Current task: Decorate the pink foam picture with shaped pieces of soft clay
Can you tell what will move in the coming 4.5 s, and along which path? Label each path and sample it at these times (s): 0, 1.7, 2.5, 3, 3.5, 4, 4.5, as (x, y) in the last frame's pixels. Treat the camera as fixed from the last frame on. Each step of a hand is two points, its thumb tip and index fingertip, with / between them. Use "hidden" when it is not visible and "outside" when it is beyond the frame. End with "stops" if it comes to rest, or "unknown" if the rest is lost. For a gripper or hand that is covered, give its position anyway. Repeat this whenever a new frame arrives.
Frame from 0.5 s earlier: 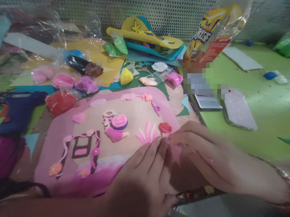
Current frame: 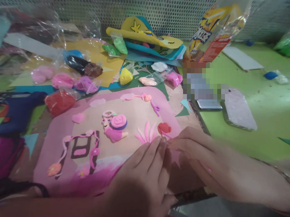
pink clay sculpting tool: (197, 162) (199, 164) (203, 163) (207, 159) (192, 153) (199, 150) (181, 131)
right hand: (188, 155)/(176, 162) (185, 159)/(176, 160) (190, 155)/(179, 154) (191, 153)/(174, 154) (182, 149)/(166, 151) (190, 150)/(172, 152) (171, 135)/(166, 135)

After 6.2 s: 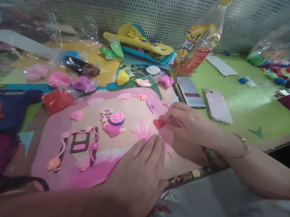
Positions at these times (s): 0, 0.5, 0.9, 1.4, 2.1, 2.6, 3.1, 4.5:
pink clay sculpting tool: (177, 119) (174, 128) (175, 125) (179, 126) (172, 143) (192, 118) (171, 142) (167, 142)
small red clay scrap: (163, 124) hidden hidden hidden (167, 165) hidden hidden hidden
left hand: (168, 177)/(165, 147) (168, 176)/(165, 146) (168, 177)/(165, 146) (168, 177)/(165, 146) (163, 165)/(164, 169) (157, 168)/(161, 170) (146, 143)/(153, 133) (139, 143)/(150, 130)
right hand: (167, 125)/(169, 126) (170, 129)/(167, 134) (164, 131)/(165, 131) (169, 130)/(173, 136) (189, 167)/(176, 171) (180, 121)/(175, 125) (175, 139)/(170, 139) (172, 139)/(162, 131)

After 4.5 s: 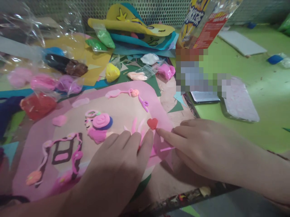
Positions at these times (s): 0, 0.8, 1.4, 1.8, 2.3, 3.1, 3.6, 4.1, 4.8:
pink clay sculpting tool: (167, 149) (174, 175) (173, 175) (172, 177) (174, 175) (172, 176) outside (194, 195) (173, 172)
left hand: (131, 152)/(146, 134) (140, 172)/(148, 155) (143, 171)/(150, 153) (144, 170)/(153, 152) (141, 172)/(149, 150) (139, 172)/(150, 154) (155, 201)/(160, 195) (158, 196)/(158, 197) (162, 214)/(161, 198)
right hand: (173, 146)/(160, 135) (172, 162)/(163, 154) (172, 160)/(155, 149) (171, 163)/(157, 154) (171, 162)/(162, 154) (172, 161)/(154, 149) (174, 195)/(180, 189) (174, 175)/(167, 163) (168, 160)/(149, 148)

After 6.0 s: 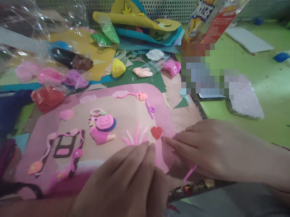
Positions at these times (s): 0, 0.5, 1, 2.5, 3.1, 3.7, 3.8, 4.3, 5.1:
pink clay sculpting tool: (190, 173) (185, 174) (184, 173) (190, 170) (183, 164) (182, 168) (184, 168) (177, 154) (177, 156)
left hand: (157, 178)/(156, 175) (154, 168)/(158, 159) (154, 172)/(160, 160) (151, 167)/(155, 159) (151, 164)/(154, 159) (153, 154)/(155, 149) (152, 151)/(155, 143) (150, 150)/(155, 139) (151, 153)/(153, 148)
right hand: (179, 154)/(168, 145) (176, 153)/(163, 145) (178, 153)/(166, 151) (182, 148)/(165, 139) (180, 148)/(162, 135) (180, 150)/(161, 141) (180, 149)/(162, 138) (177, 144)/(159, 129) (179, 143)/(159, 130)

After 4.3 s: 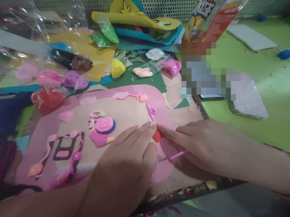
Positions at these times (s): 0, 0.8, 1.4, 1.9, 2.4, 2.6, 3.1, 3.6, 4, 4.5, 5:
pink clay sculpting tool: (178, 155) (177, 157) (182, 169) (184, 176) (182, 173) (182, 174) (182, 175) (188, 177) (186, 174) (179, 166) (180, 162)
left hand: (150, 152)/(155, 140) (151, 155)/(154, 149) (151, 160)/(153, 156) (156, 172)/(153, 166) (154, 167)/(152, 159) (154, 167)/(153, 159) (154, 167)/(153, 159) (156, 170)/(153, 163) (155, 169)/(152, 165) (156, 173)/(152, 170) (156, 183)/(155, 181)
right hand: (178, 144)/(159, 129) (180, 144)/(159, 130) (181, 155)/(162, 135) (180, 158)/(161, 144) (182, 158)/(158, 141) (180, 159)/(161, 145) (179, 161)/(157, 144) (179, 157)/(173, 153) (179, 157)/(166, 145) (180, 153)/(159, 136) (180, 149)/(156, 133)

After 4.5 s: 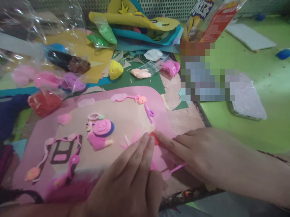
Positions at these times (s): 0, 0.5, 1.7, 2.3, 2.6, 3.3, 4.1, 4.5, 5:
pink clay sculpting tool: (178, 168) (179, 165) (179, 175) (184, 181) (177, 176) (188, 172) outside hidden (186, 151)
left hand: (155, 177)/(151, 172) (155, 187)/(154, 184) (151, 185)/(152, 179) outside/(170, 214) outside/(177, 206) (165, 216)/(178, 201) (169, 212)/(172, 180) unknown
right hand: (179, 154)/(158, 138) (180, 151)/(155, 136) (178, 160)/(159, 135) (179, 163)/(156, 142) (176, 162)/(150, 145) (180, 155)/(160, 136) outside outside (173, 149)/(169, 147)

